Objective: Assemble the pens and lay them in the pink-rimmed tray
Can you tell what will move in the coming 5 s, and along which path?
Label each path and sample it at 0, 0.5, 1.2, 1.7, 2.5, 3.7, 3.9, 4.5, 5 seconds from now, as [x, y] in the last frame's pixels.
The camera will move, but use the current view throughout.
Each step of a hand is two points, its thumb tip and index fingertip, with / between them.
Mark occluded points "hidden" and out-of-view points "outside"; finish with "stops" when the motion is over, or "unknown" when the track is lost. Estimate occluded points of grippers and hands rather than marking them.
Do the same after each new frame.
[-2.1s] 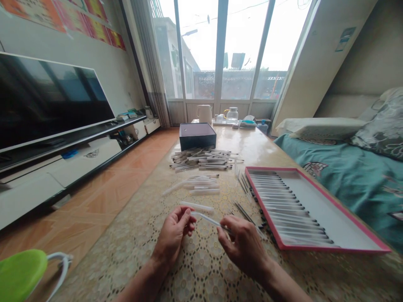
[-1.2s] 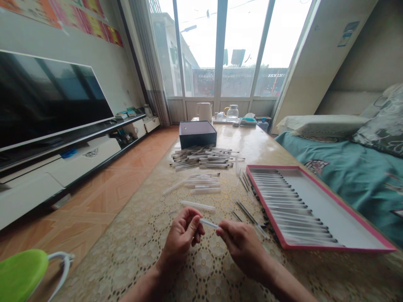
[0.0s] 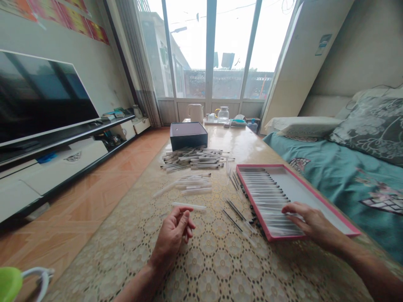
translucent white pen barrel: [190, 206] [190, 206] [189, 208] [189, 216] [188, 212] [186, 213] [189, 213] [191, 214] [192, 216]
thin dark pen refill: [232, 220] [230, 218] [217, 207] [216, 213] [208, 221] hidden hidden hidden hidden
small black pen tip: hidden hidden hidden hidden hidden hidden [233, 209] [214, 216] [214, 217]
left hand: [192, 213]/[194, 211] [193, 214]/[192, 215] [185, 219]/[195, 201] [187, 217]/[193, 215] [191, 218]/[198, 207] [186, 212]/[190, 211] [191, 213]/[194, 212] [193, 214]/[195, 212] [196, 216]/[198, 214]
right hand: [288, 215]/[283, 214] [243, 226]/[239, 226] [230, 219]/[227, 221] [226, 220]/[223, 222] [214, 229]/[216, 226] [253, 217]/[248, 218] [235, 213]/[234, 213] [213, 219]/[216, 220] [214, 216]/[216, 225]

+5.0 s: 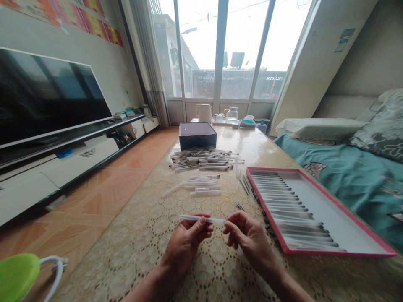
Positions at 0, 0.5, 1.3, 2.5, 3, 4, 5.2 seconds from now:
translucent white pen barrel: [203, 219] [204, 219] [205, 220] [206, 223] [227, 211] [232, 204] [233, 204]
bunch of translucent pen barrels: [204, 185] [204, 185] [204, 185] [204, 185] [204, 185] [204, 185] [207, 198]
left hand: [207, 219]/[209, 217] [208, 220]/[209, 218] [208, 220]/[210, 218] [211, 224]/[213, 221] [219, 237]/[214, 219] [205, 173]/[204, 169] [218, 204]/[217, 196]
right hand: [226, 222]/[228, 230] [227, 224]/[228, 238] [228, 223]/[229, 242] [228, 222]/[228, 243] [232, 221]/[232, 232] [236, 215]/[232, 219] [237, 216]/[233, 217]

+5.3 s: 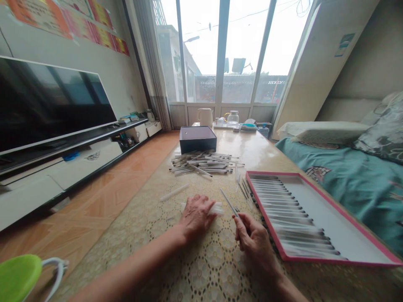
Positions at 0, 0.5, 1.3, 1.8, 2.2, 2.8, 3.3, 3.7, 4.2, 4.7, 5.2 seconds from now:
translucent white pen barrel: [231, 206] [233, 205] [233, 207] [213, 226] [212, 230] [216, 231] [218, 232] [212, 234] [208, 237] [224, 211] [295, 218]
left hand: [218, 217]/[218, 206] [188, 191]/[187, 184] [200, 204]/[203, 204] [191, 220]/[192, 218] [193, 219]/[194, 221] [204, 235]/[200, 234] [198, 225]/[201, 228] [197, 224]/[198, 226] [198, 226]/[199, 228] [201, 227]/[203, 215] [201, 224]/[204, 222]
right hand: [234, 220]/[232, 223] [237, 217]/[234, 221] [238, 220]/[233, 222] [228, 240]/[228, 246] [225, 243]/[226, 249] [229, 242]/[229, 248] [229, 242]/[231, 249] [223, 243]/[223, 248] [217, 247]/[220, 261] [235, 220]/[232, 232] [307, 220]/[300, 219]

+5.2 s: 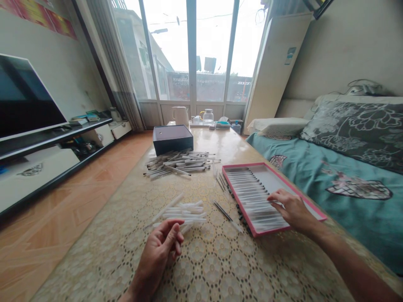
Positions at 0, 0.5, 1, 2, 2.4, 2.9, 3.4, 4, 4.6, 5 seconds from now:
thin dark pen refill: [222, 211] [222, 211] [220, 207] [201, 228] hidden hidden hidden hidden hidden hidden
small black pen tip: hidden hidden hidden hidden hidden hidden hidden [219, 212] [202, 226] [205, 229]
left hand: [181, 226]/[184, 223] [183, 229]/[185, 228] [178, 233]/[182, 221] [174, 231]/[179, 224] [189, 244]/[195, 236] [178, 227]/[180, 228] [174, 229]/[172, 223] [180, 226]/[178, 224] [182, 226]/[181, 225] [183, 230]/[185, 228]
right hand: [270, 202]/[266, 202] [247, 206]/[241, 206] [233, 215]/[225, 217] [216, 235]/[216, 238] [203, 237]/[203, 240] [212, 221]/[209, 227] [243, 213]/[237, 215] [222, 215]/[220, 215] [201, 230]/[201, 231] [205, 223]/[203, 240]

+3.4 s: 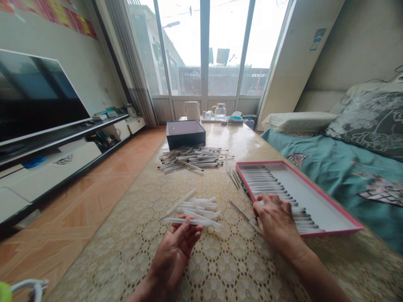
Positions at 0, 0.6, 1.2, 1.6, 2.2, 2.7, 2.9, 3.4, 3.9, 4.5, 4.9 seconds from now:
translucent white pen barrel: [191, 221] [190, 221] [193, 222] [195, 224] [195, 223] [195, 224] [195, 222] [195, 224] [196, 227] [229, 199] [228, 198]
small black pen tip: hidden [235, 210] [218, 223] [220, 226] [219, 224] hidden hidden hidden hidden hidden hidden
left hand: [189, 222]/[187, 217] [195, 221]/[193, 218] [197, 221]/[196, 219] [199, 225]/[200, 223] [199, 223]/[199, 221] [200, 224]/[200, 222] [199, 224]/[199, 222] [198, 225]/[200, 223] [204, 229]/[206, 228] [196, 248]/[204, 235] [199, 203]/[201, 205]
right hand: [260, 213]/[254, 215] [238, 213]/[237, 213] [217, 226]/[217, 227] [221, 220]/[218, 237] [217, 226]/[217, 232] [219, 224]/[221, 243] [218, 225]/[217, 233] [218, 226]/[220, 242] [215, 232]/[217, 239] [232, 211]/[232, 221] [234, 210]/[235, 222]

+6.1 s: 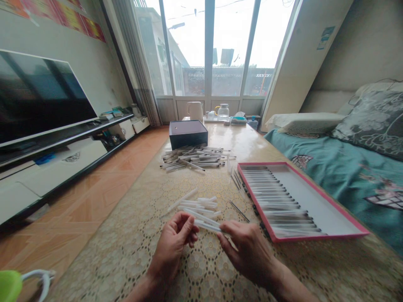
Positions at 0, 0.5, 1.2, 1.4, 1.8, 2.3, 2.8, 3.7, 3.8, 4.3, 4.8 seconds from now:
translucent white pen barrel: [208, 226] [209, 230] [239, 194] [264, 179] [258, 179] hidden hidden hidden hidden hidden hidden
translucent white pen barrel: hidden hidden [206, 219] [206, 219] [206, 219] [200, 219] [184, 217] [176, 214] [177, 214] [190, 216] [180, 212]
thin dark pen refill: [240, 211] [240, 211] [240, 211] [240, 211] [240, 211] [240, 211] [229, 212] [206, 217] [206, 218] hidden hidden
left hand: [196, 219]/[195, 223] [198, 222]/[198, 226] [195, 217]/[197, 212] [190, 214]/[191, 212] [179, 209]/[181, 208] [190, 214]/[190, 217] [189, 213]/[190, 215] [173, 208]/[176, 212] [174, 208]/[178, 212] [184, 212]/[189, 213] [178, 209]/[182, 210]
right hand: [221, 235]/[222, 240] [220, 236]/[225, 244] [252, 207]/[246, 212] [277, 190]/[271, 185] [270, 180]/[265, 181] [214, 226]/[215, 227] [228, 212]/[227, 216] [224, 227]/[223, 231] [222, 226]/[220, 231] [228, 211]/[216, 211] [245, 182]/[241, 185]

